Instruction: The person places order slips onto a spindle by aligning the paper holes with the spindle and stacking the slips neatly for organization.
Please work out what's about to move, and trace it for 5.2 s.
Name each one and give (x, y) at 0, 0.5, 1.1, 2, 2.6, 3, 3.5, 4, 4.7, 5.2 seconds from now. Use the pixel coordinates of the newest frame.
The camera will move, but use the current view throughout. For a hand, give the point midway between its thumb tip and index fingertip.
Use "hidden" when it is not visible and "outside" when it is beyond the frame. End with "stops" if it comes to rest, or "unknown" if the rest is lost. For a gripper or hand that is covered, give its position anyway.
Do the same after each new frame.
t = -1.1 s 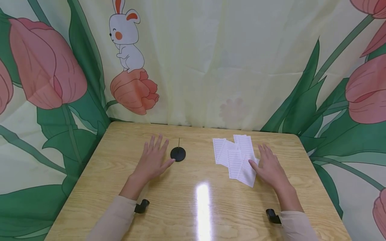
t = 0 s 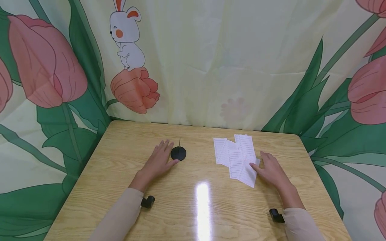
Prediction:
white printed order slip: (249, 172) (249, 172) (249, 171) (253, 169) (252, 168) (252, 167) (253, 165) (253, 165) (254, 161) (252, 154)
right hand: (258, 158) (258, 163) (260, 168) (258, 163) (261, 171) (260, 171) (260, 170) (261, 169) (261, 164) (260, 157)

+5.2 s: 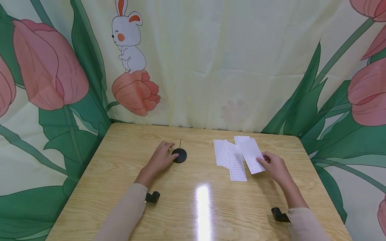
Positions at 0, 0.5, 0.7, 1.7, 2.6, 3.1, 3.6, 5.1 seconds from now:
white printed order slip: (253, 156) (248, 150) (246, 148) (230, 143) (218, 142) (208, 140) (200, 139) (197, 142)
left hand: (178, 149) (177, 140) (182, 137) (207, 131) (203, 132) (194, 130) (185, 131) (183, 135)
right hand: (261, 159) (257, 153) (255, 151) (239, 146) (228, 144) (219, 143) (211, 140) (208, 142)

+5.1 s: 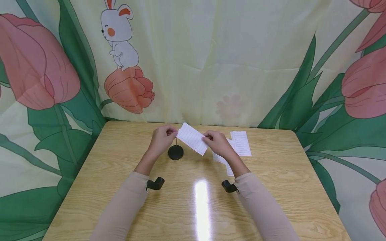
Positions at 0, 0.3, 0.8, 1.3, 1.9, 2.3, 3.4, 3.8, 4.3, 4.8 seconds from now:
white printed order slip: (193, 139) (192, 139) (192, 139) (192, 140) (192, 144) (191, 149) (190, 156) (190, 158) stops
left hand: (179, 133) (178, 133) (178, 133) (178, 134) (178, 136) (178, 139) (179, 145) stops
right hand: (204, 139) (204, 140) (204, 139) (203, 142) (202, 147) (201, 152) (199, 161) (199, 162) (200, 164) (206, 159)

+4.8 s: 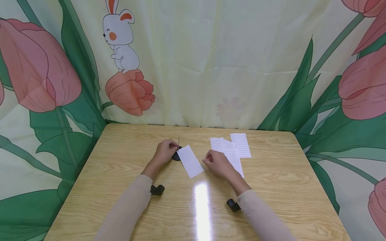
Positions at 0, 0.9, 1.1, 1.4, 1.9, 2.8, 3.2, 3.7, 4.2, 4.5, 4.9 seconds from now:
right hand: (207, 161) (236, 158) (239, 160) (241, 165) (242, 167) (244, 166) (244, 166) (245, 168) (246, 166) (247, 164) (248, 161)

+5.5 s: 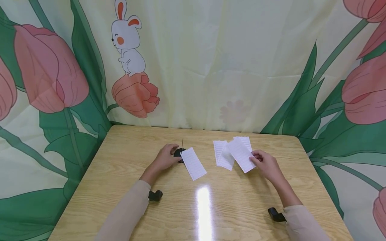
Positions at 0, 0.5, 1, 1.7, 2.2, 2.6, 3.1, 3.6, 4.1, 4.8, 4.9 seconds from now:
white printed order slip: (242, 155) (239, 148) (232, 142) (225, 138) (221, 139) (218, 140) (210, 138) (201, 141) (199, 142) stops
left hand: (181, 152) (179, 139) (191, 131) (207, 129) (206, 131) (203, 132) (195, 129) (188, 131) (185, 134) stops
right hand: (253, 156) (252, 149) (245, 143) (237, 139) (231, 140) (229, 140) (221, 140) (211, 143) (209, 145) stops

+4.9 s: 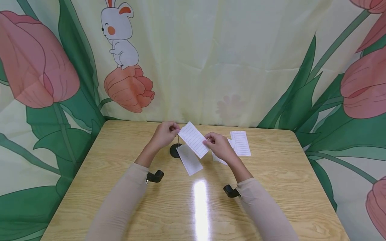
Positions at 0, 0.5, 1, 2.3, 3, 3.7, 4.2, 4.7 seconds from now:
white printed order slip: (194, 139) (194, 140) (194, 141) (194, 145) (192, 151) (191, 157) stops
left hand: (181, 131) (181, 131) (181, 131) (181, 134) (181, 140) (181, 146) stops
right hand: (205, 141) (205, 142) (204, 144) (203, 148) (201, 157) (200, 162) stops

